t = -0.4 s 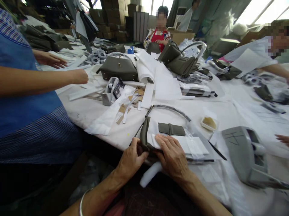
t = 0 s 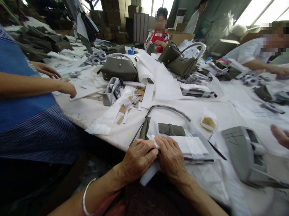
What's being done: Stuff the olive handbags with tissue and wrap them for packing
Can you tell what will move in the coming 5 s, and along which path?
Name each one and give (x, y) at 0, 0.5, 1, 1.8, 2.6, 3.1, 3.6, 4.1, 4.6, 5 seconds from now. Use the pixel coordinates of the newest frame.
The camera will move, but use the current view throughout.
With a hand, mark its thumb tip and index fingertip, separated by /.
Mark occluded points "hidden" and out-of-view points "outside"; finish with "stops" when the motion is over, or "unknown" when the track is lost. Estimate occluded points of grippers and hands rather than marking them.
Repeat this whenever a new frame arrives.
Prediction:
left hand: (155, 156)/(159, 154) (155, 150)/(159, 150) (150, 156)/(155, 152) (151, 154)/(155, 150) (152, 152)/(157, 148) (155, 164)/(158, 147) (154, 150)/(158, 144) (151, 151)/(157, 144) (153, 147)/(158, 141) (155, 144)/(160, 137)
right hand: (159, 147)/(154, 138) (157, 149)/(154, 138) (156, 152)/(152, 142) (153, 172)/(147, 168) (163, 163)/(158, 159) (163, 156)/(160, 145) (163, 151)/(160, 141) (165, 152)/(159, 144) (161, 149)/(159, 141) (160, 145)/(160, 135)

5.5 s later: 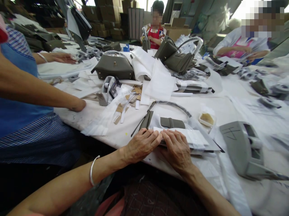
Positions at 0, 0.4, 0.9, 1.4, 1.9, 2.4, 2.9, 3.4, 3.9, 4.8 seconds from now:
olive handbag with white padding: (174, 136) (173, 138) (161, 141) (162, 141) (160, 137) (159, 132) (160, 131) stops
long white tissue strip: (232, 179) (232, 179) (232, 179) (232, 179) (232, 179) (232, 179) (232, 179) (230, 185) (231, 182) (231, 182)
left hand: (155, 143)/(162, 135) (154, 145)/(161, 140) (136, 150)/(144, 146) (136, 149)/(144, 144) (137, 144)/(144, 139) (138, 140)/(143, 133) (140, 139)/(144, 132) stops
right hand: (162, 143)/(160, 134) (163, 148)/(159, 138) (206, 121)/(209, 115) (214, 123)/(211, 122) (218, 149)/(215, 146) (215, 143)/(211, 139) (218, 148)/(216, 149) (201, 149)/(202, 152) (213, 144)/(208, 137) (210, 142)/(208, 140)

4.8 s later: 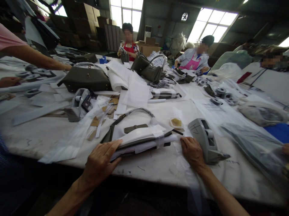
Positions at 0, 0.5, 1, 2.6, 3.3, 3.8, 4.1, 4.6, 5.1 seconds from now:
brown cardboard strip: hidden hidden hidden (184, 136) (159, 149) (134, 161) (132, 161) (135, 159) (137, 153)
right hand: (182, 141)/(181, 139) (183, 141)/(181, 137) (182, 138)/(179, 135) (187, 139)/(188, 141) unknown

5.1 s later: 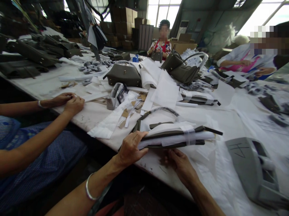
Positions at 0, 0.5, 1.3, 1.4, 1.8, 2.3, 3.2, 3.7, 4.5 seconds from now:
olive handbag with white padding: (165, 132) (163, 130) (166, 137) (165, 138) (165, 141) (162, 143) (163, 141) (159, 137) (159, 137)
brown cardboard strip: (162, 152) (169, 158) (182, 166) (188, 173) (180, 137) (156, 120) (203, 112) hidden hidden
left hand: (144, 145)/(147, 134) (142, 142)/(145, 132) (147, 148)/(149, 138) (149, 151)/(151, 141) (150, 155)/(154, 149) (148, 155)/(154, 150) (147, 154)/(153, 149) (138, 145)/(144, 141) (139, 146)/(144, 141)
right hand: (168, 150)/(166, 151) (176, 148)/(179, 143) (184, 179)/(181, 173) (194, 191)/(194, 192) (176, 148)/(176, 153) (158, 127)/(161, 133) (198, 118)/(199, 121) (213, 136)/(213, 137) (209, 177)/(214, 176)

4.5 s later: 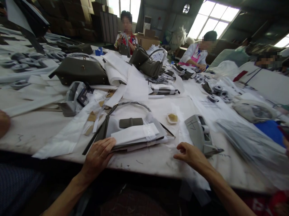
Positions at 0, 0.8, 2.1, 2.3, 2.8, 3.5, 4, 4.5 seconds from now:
olive handbag with white padding: (132, 134) (131, 135) (130, 136) (127, 137) (123, 139) stops
long white tissue strip: (192, 173) (186, 173) (128, 183) (108, 178) (107, 148) (109, 133) (110, 130) (111, 130)
left hand: (112, 150)/(116, 143) (111, 150)/(116, 143) (111, 152)/(115, 144) (111, 152)/(115, 145) (110, 153)/(113, 144) (112, 151)/(115, 142) (112, 150)/(117, 144) (113, 150)/(120, 140)
right hand: (176, 154)/(179, 151) (173, 161)/(173, 159) (127, 164)/(117, 156) (119, 145)/(102, 135) (118, 136)/(104, 122) (116, 139)/(104, 123) (109, 119)/(111, 98) (117, 120)/(117, 120)

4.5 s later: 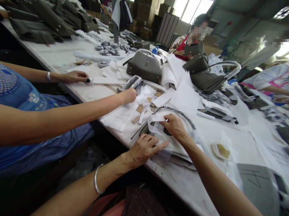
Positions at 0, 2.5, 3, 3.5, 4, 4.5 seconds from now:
olive handbag with white padding: (171, 144) (208, 133) (191, 158) (189, 156) (191, 158) (191, 157)
long white tissue strip: (159, 129) (180, 151) (172, 155) (178, 159) (174, 155) (173, 157)
left hand: (155, 148)/(166, 143) (161, 137)/(170, 130) (162, 156)/(170, 154) (165, 157)/(172, 154) (164, 156)/(173, 151) (164, 160)/(171, 149)
right hand: (163, 120)/(162, 120) (154, 153)/(150, 159) (156, 168)/(149, 179) (196, 175)/(192, 157) (184, 155)/(177, 147) (179, 163)/(167, 156)

